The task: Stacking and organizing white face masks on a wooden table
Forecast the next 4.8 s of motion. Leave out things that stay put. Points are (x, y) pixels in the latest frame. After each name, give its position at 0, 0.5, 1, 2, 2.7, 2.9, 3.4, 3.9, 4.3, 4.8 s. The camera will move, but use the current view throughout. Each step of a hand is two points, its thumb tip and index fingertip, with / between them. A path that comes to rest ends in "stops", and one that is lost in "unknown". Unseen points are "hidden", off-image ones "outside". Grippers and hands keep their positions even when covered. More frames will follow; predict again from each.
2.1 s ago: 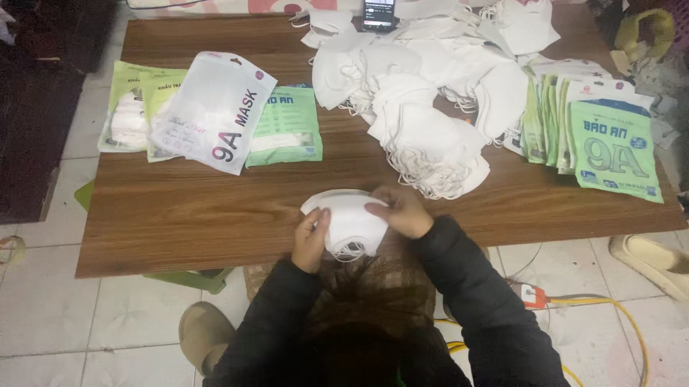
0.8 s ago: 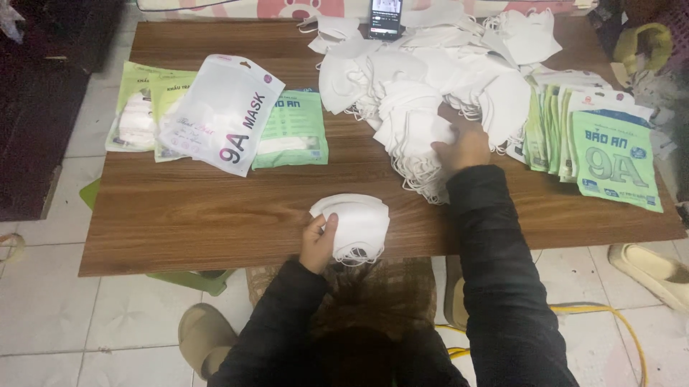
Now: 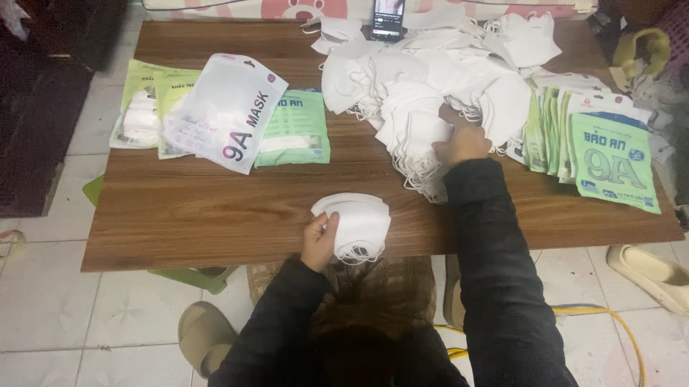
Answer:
white face mask: hidden (433, 139) (429, 140) (357, 226) (349, 229) hidden hidden hidden hidden hidden
left hand: (334, 214)/(344, 215) (334, 212)/(344, 214) (335, 212)/(344, 215) (329, 209)/(339, 216) (324, 213)/(330, 208) (331, 212)/(340, 207) stops
right hand: (435, 144)/(452, 126) (432, 145)/(444, 120) (437, 143)/(449, 126) (370, 216)/(376, 219) (371, 206)/(375, 191) (363, 222)/(369, 191) (486, 118)/(490, 111) (466, 128)/(471, 129) (500, 115)/(494, 107) (448, 130)/(457, 127)

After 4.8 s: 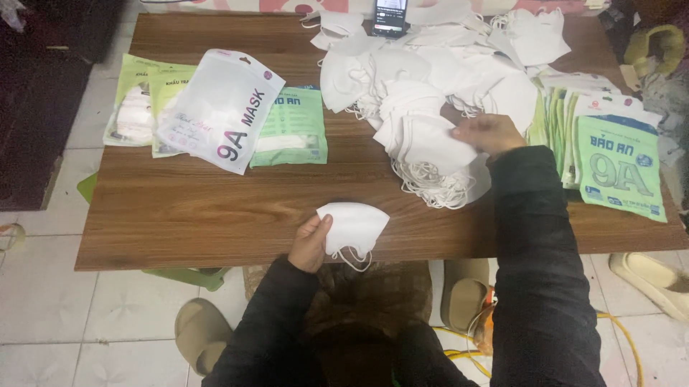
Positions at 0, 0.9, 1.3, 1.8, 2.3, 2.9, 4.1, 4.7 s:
white face mask: (441, 145) (434, 140) (425, 150) (361, 229) hidden hidden hidden hidden
white face mask: hidden hidden hidden hidden (433, 145) (436, 143) (399, 188) (359, 220)
left hand: (329, 216)/(335, 207) (330, 215)/(337, 209) (333, 215)/(339, 209) (333, 213)/(344, 211) (337, 215)/(346, 213) (338, 215)/(348, 213) (337, 213)/(344, 209) (330, 210)/(340, 206)
right hand: (450, 131)/(460, 128) (453, 141)/(458, 134) (446, 148)/(452, 143) (368, 214)/(371, 211) (378, 192)/(377, 176) (456, 136)/(469, 123) (411, 186)/(419, 175) (377, 216)/(385, 215)

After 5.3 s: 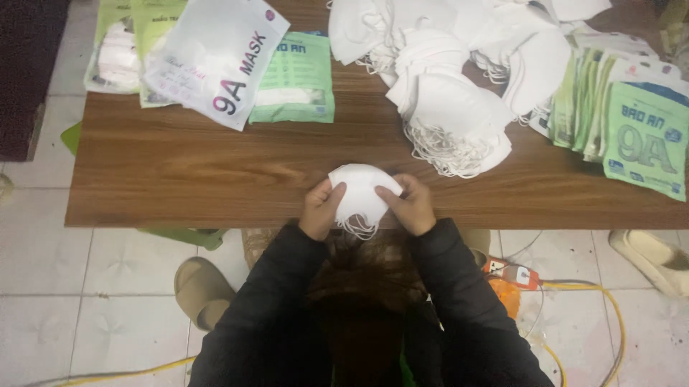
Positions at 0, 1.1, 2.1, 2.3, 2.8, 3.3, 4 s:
small orange finger cap: hidden (506, 110) (492, 112) (490, 112) (505, 119) hidden hidden
right hand: (378, 188)/(389, 182) (439, 127)/(473, 125) (498, 110)/(499, 106) (487, 112)/(484, 106) (501, 118)/(509, 114) (466, 119)/(477, 114) (450, 132)/(467, 116)

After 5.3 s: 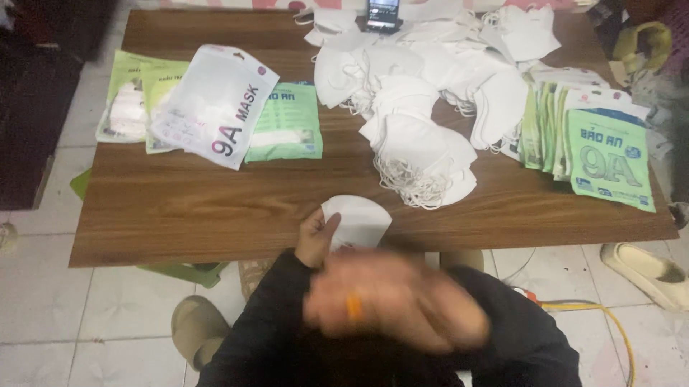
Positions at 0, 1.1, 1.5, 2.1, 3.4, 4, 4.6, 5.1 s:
stack of white face masks: (356, 220) (345, 236) (356, 232) (357, 230) (354, 227) stops
white face mask: hidden (426, 145) (414, 140) (414, 141) (355, 224) hidden hidden hidden
white face mask: hidden hidden hidden hidden (426, 144) (416, 137) (414, 133) (364, 219)
right hand: (343, 318)/(317, 296) (335, 217)/(323, 197) (418, 143)/(433, 121) (433, 143)/(435, 126) (365, 204)/(372, 199) (418, 148)/(437, 130) (429, 133)/(438, 132) (375, 205)/(378, 201)

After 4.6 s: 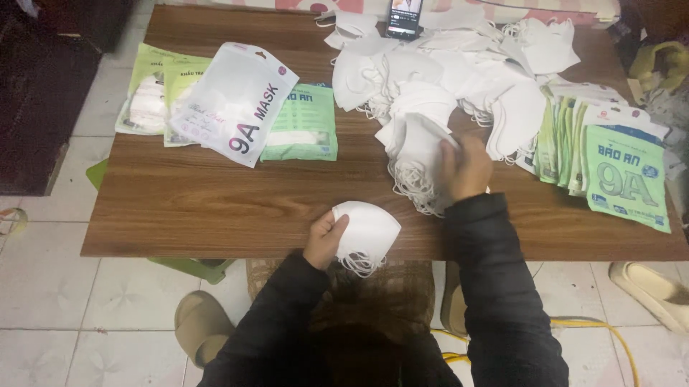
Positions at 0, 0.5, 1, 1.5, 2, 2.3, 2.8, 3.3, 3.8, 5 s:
white face mask: (428, 141) (374, 224) hidden hidden hidden hidden hidden hidden hidden hidden
left hand: (348, 214)/(352, 210) (342, 210)/(350, 209) (347, 211)/(353, 209) (346, 212)/(350, 208) (346, 212)/(351, 210) (347, 213)/(352, 211) (347, 213)/(352, 211) (347, 214)/(353, 211) (347, 214)/(352, 212) (342, 217)/(333, 197)
right hand: (443, 142)/(453, 141) (386, 211)/(389, 206) (374, 216)/(378, 212) (435, 162)/(457, 142) (446, 158)/(465, 144) (445, 161)/(461, 147) (448, 161)/(461, 150) (461, 159)/(474, 149) (465, 160)/(476, 147) (485, 152)/(484, 150)

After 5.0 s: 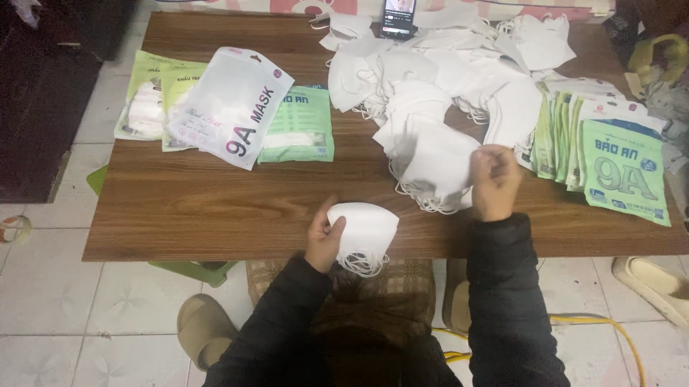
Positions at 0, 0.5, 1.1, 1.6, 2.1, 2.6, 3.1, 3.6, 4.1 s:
white face mask: (441, 159) (365, 228) hidden hidden hidden hidden hidden hidden hidden
white face mask: hidden (453, 155) (445, 151) (444, 156) (376, 230) hidden hidden hidden hidden
white face mask: hidden hidden hidden hidden (447, 156) (447, 156) (435, 145) stops
left hand: (340, 217)/(331, 197) (336, 214)/(343, 213) (342, 215)/(347, 215) (344, 215)/(349, 215) (341, 212)/(350, 217) (344, 213)/(350, 216) (345, 213)/(350, 221) (355, 211)/(357, 224) (356, 209)/(359, 219)
right hand: (480, 149)/(480, 147) (386, 209)/(386, 206) (453, 158)/(473, 141) (465, 149)/(469, 145) (383, 212)/(386, 205) (371, 210)/(374, 202) (432, 162)/(457, 137) (437, 160)/(458, 143) (437, 158)/(458, 138)

